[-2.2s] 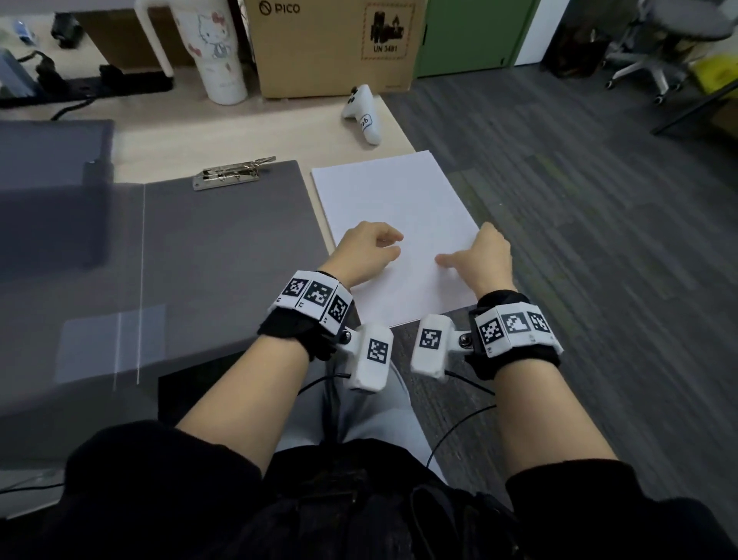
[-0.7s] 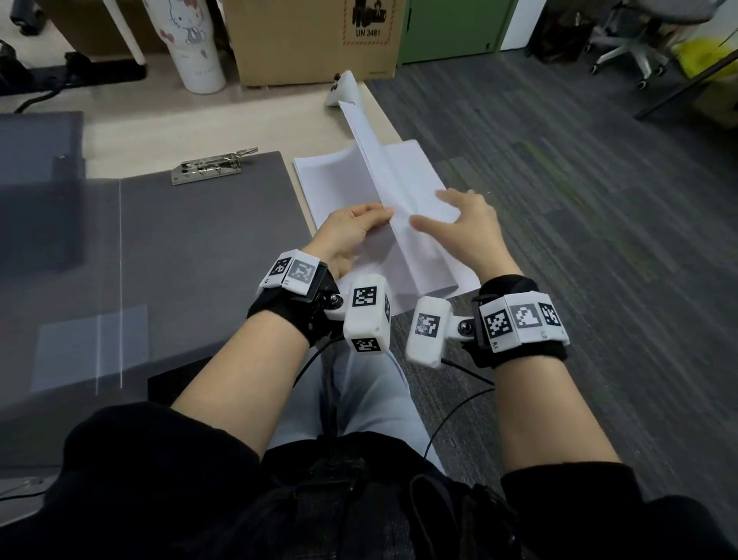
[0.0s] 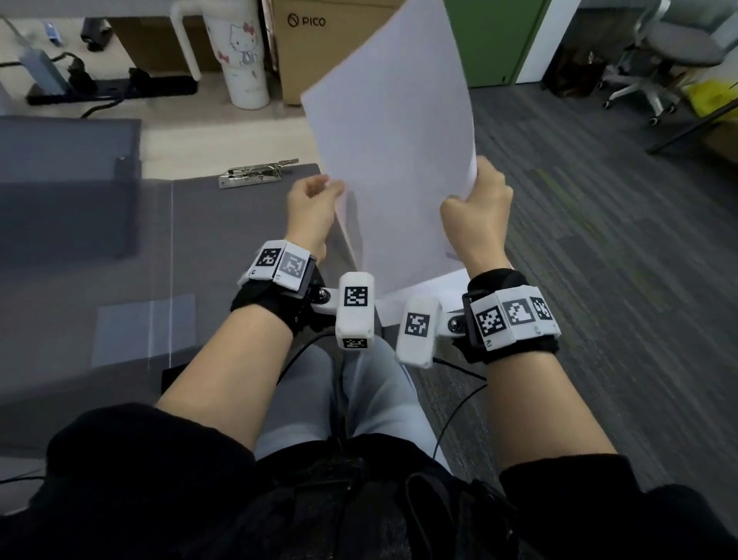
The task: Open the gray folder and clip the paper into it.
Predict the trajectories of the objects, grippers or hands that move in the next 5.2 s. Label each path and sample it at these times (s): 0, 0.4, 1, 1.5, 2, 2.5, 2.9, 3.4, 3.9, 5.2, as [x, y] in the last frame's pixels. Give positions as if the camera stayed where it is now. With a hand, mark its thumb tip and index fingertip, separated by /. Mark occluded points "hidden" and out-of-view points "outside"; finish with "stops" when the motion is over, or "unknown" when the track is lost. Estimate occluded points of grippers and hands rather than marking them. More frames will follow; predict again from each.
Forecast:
white paper sheets: [398, 156] [308, 86] [264, 152] [276, 260] [273, 252] [266, 248] [264, 242] [261, 238] [259, 238] [272, 249]
left hand: [342, 182]/[336, 180] [216, 127]/[227, 115] [156, 189]/[157, 154] [185, 273]/[214, 249] [180, 268]/[204, 228] [172, 260]/[205, 246] [168, 252]/[193, 214] [169, 252]/[198, 234] [177, 249]/[169, 252] [211, 202]/[215, 193]
right hand: [456, 203]/[450, 179] [383, 169]/[374, 151] [320, 165]/[329, 151] [346, 241]/[344, 217] [343, 231]/[343, 210] [337, 225]/[336, 208] [337, 216]/[334, 199] [335, 218]/[334, 209] [324, 220]/[322, 220] [270, 190]/[284, 166]

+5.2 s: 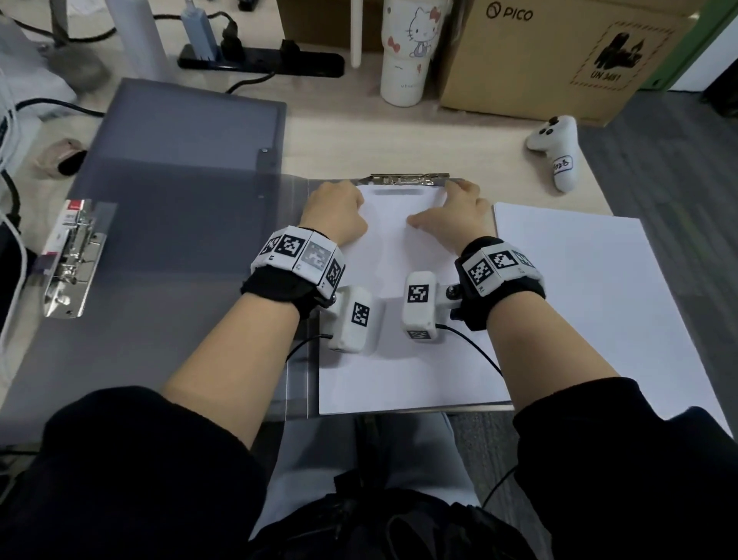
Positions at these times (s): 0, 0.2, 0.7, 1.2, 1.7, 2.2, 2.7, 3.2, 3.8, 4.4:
white paper sheets: [401, 286] [399, 285] [399, 287] [401, 287] [402, 289] [405, 287] [412, 303] stops
white paper sheets: [600, 306] [600, 306] [600, 306] [600, 306] [600, 306] [600, 306] [600, 306] [576, 304] [594, 285] [713, 155]
left hand: [350, 222]/[360, 216] [349, 213]/[363, 208] [383, 142]/[379, 145] [350, 163]/[361, 165] [346, 179]/[355, 182] [377, 199]/[351, 175] [438, 275]/[444, 281] [519, 313]/[509, 311] [527, 310]/[529, 280] [563, 189]/[592, 184]
right hand: [414, 218]/[433, 189] [410, 213]/[438, 169] [406, 210]/[401, 170] [407, 208]/[399, 171] [404, 208]/[397, 171] [403, 242]/[413, 195] [460, 295]/[450, 269] [629, 328]/[631, 302] [711, 331]/[704, 330] outside

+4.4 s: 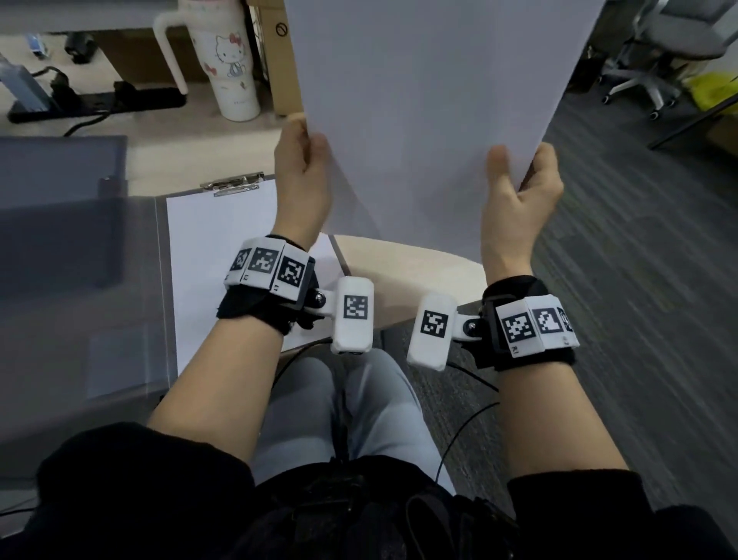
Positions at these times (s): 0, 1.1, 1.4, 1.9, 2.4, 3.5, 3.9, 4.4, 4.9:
gray clip folder: [150, 294] [150, 294] [150, 294] [150, 294] [217, 276] [248, 252] [246, 249] [249, 250] [241, 252]
white paper sheets: [429, 104] [349, 126] [262, 171] [155, 250] [132, 268] [137, 275] [134, 278] [146, 277] [147, 275]
left hand: [318, 145]/[330, 136] [242, 151]/[249, 145] [144, 206]/[155, 186] outside outside [6, 347]/outside outside/[6, 311] [11, 285]/[26, 263] outside
right hand: [497, 148]/[504, 157] [385, 159]/[392, 161] [299, 190]/[305, 179] [192, 251]/[200, 244] [166, 269]/[174, 264] [151, 275]/[187, 258] [149, 282]/[193, 252] [148, 288]/[206, 235] [150, 288]/[211, 248]

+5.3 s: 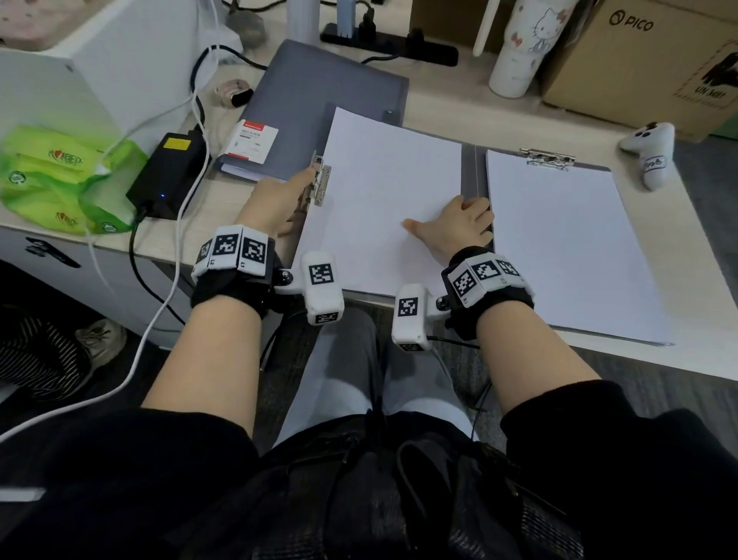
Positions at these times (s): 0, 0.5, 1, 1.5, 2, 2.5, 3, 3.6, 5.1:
gray clip folder: [479, 219] [477, 218] [475, 219] [440, 202] [528, 163] [532, 213] [497, 239] [495, 212] [340, 131]
white paper sheets: [386, 204] [385, 205] [383, 206] [413, 164] hidden hidden hidden hidden hidden
left hand: [319, 169]/[310, 192] [314, 201]/[308, 207] [302, 208]/[311, 191] [360, 94]/[390, 98] [524, 212]/[540, 174] [557, 261]/[551, 230] [502, 269]/[469, 247] [457, 240]/[441, 220] [256, 109]/[257, 94]
right hand: [405, 219]/[456, 207] [405, 219]/[460, 205] [399, 228]/[450, 214] [396, 202]/[409, 233] [697, 165]/[591, 161] [723, 262]/[718, 263] [632, 311]/[644, 305] [596, 273]/[630, 303] [375, 129]/[384, 134]

